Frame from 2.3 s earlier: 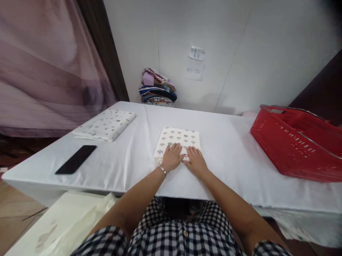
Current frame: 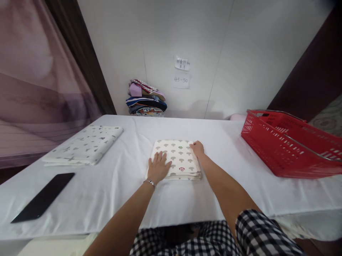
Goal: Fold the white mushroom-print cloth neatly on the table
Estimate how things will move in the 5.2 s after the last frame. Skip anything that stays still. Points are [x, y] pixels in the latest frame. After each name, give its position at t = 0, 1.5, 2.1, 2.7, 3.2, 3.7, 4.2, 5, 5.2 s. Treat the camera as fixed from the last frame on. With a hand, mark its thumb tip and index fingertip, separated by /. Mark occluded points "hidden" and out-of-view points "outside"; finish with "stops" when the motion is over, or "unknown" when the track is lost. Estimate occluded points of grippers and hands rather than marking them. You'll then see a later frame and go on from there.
white mushroom-print cloth: [175, 158] [178, 160] [176, 159] [176, 162] [177, 161] [177, 160] [177, 161] [179, 162] [183, 168]
left hand: [169, 162]/[166, 154] [171, 164]/[167, 155] [155, 164]/[152, 162] [169, 183]/[169, 177] [170, 182]/[172, 179] [170, 182]/[172, 178] [170, 183]/[172, 180] [168, 184]/[166, 178] [173, 186]/[174, 184]
right hand: [191, 145]/[193, 145] [191, 153]/[193, 147] [196, 167]/[197, 161] [195, 173]/[189, 170] [201, 170]/[195, 168] [201, 173]/[197, 171] [198, 174]/[193, 172] [198, 175]/[189, 175] [203, 171]/[196, 171]

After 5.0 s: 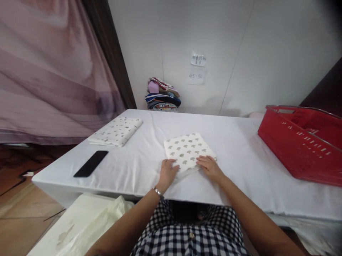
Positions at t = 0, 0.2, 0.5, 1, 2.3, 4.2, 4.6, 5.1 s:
white mushroom-print cloth: [188, 151] [192, 156] [193, 156] [193, 156] [196, 158] stops
left hand: [177, 168]/[176, 163] [182, 170]/[183, 168] [172, 150]/[170, 151] [174, 148]/[173, 146] [180, 158]/[176, 151] [182, 146]/[179, 146] [183, 163]/[176, 155] [183, 163]/[177, 156]
right hand: [205, 165]/[197, 163] [211, 161]/[204, 161] [191, 176]/[189, 166] [190, 170]/[190, 160] [208, 159]/[215, 150] [200, 157]/[204, 150] [197, 149]/[199, 143] [179, 135]/[179, 135]

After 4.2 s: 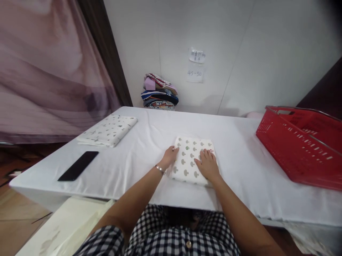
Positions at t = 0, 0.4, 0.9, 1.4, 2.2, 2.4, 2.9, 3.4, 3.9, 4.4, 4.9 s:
white mushroom-print cloth: [193, 159] [193, 160] [191, 161] [194, 161] [192, 161] [193, 162] [193, 160] [187, 158] [184, 153] stops
left hand: [178, 147]/[175, 146] [178, 165]/[171, 157] [178, 166]/[172, 158] [178, 168]/[174, 163] [177, 168]/[174, 163] [177, 168]/[174, 164] [178, 169]/[175, 164] [168, 149]/[166, 144] [172, 155]/[174, 150] [179, 165]/[180, 157] [179, 160]/[177, 151]
right hand: [196, 159]/[201, 151] [193, 150]/[196, 144] [175, 135]/[175, 135] [178, 137]/[179, 137] [176, 135]/[181, 140] [178, 136]/[183, 140] [182, 137]/[187, 140] [199, 140]/[202, 144] [203, 147]/[205, 150] [203, 154]/[205, 158] [210, 154]/[207, 155]

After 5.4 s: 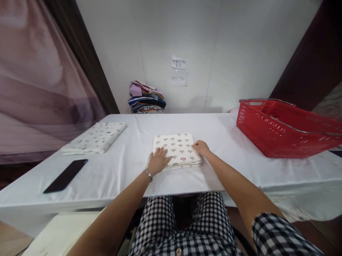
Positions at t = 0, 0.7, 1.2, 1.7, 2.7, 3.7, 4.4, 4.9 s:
left hand: [170, 157]/[167, 151] [166, 154]/[165, 148] [164, 149]/[161, 144] [165, 150]/[161, 144] [165, 144]/[162, 139] unknown
right hand: [193, 146]/[194, 147] [194, 144]/[194, 145] [191, 140]/[193, 142] [190, 138]/[192, 141] [191, 134]/[192, 137] [195, 146]/[197, 149] [198, 148]/[197, 150] [191, 145]/[193, 147]

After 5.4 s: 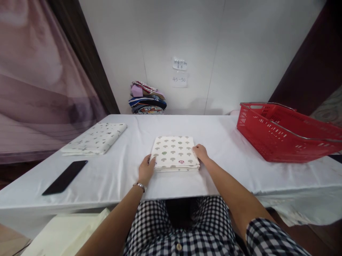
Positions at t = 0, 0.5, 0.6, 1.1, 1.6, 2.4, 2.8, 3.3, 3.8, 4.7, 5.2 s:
left hand: [154, 158]/[152, 155] [154, 158]/[152, 155] [154, 158]/[152, 155] [154, 158]/[152, 155] [154, 158]/[152, 155] [163, 162]/[162, 155] [165, 151]/[165, 147] [168, 149]/[165, 144] [168, 143]/[165, 138] [160, 148]/[157, 143] [150, 138]/[145, 136]
right hand: [194, 148]/[194, 150] [193, 146]/[193, 148] [192, 146]/[193, 148] [192, 143]/[193, 147] [192, 145]/[195, 145] [186, 169]/[185, 158] [175, 159]/[175, 150] [174, 144]/[179, 138] [177, 144]/[182, 138] [185, 146]/[187, 140] [184, 159]/[185, 153]

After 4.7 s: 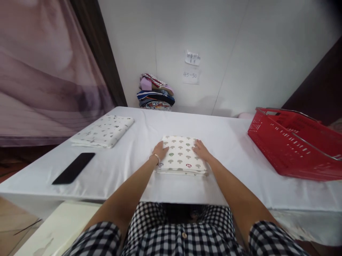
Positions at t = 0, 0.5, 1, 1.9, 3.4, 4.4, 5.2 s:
left hand: [167, 147]/[164, 142] [158, 136]/[152, 134] [162, 150]/[152, 147] [160, 172]/[160, 171] [163, 172]/[161, 178] [164, 173]/[162, 171] [158, 161]/[152, 156]
right hand: [193, 148]/[194, 141] [190, 162]/[192, 156] [193, 144]/[196, 139] [180, 172]/[176, 167] [167, 177]/[162, 176] [200, 164]/[205, 155] [192, 165]/[197, 154]

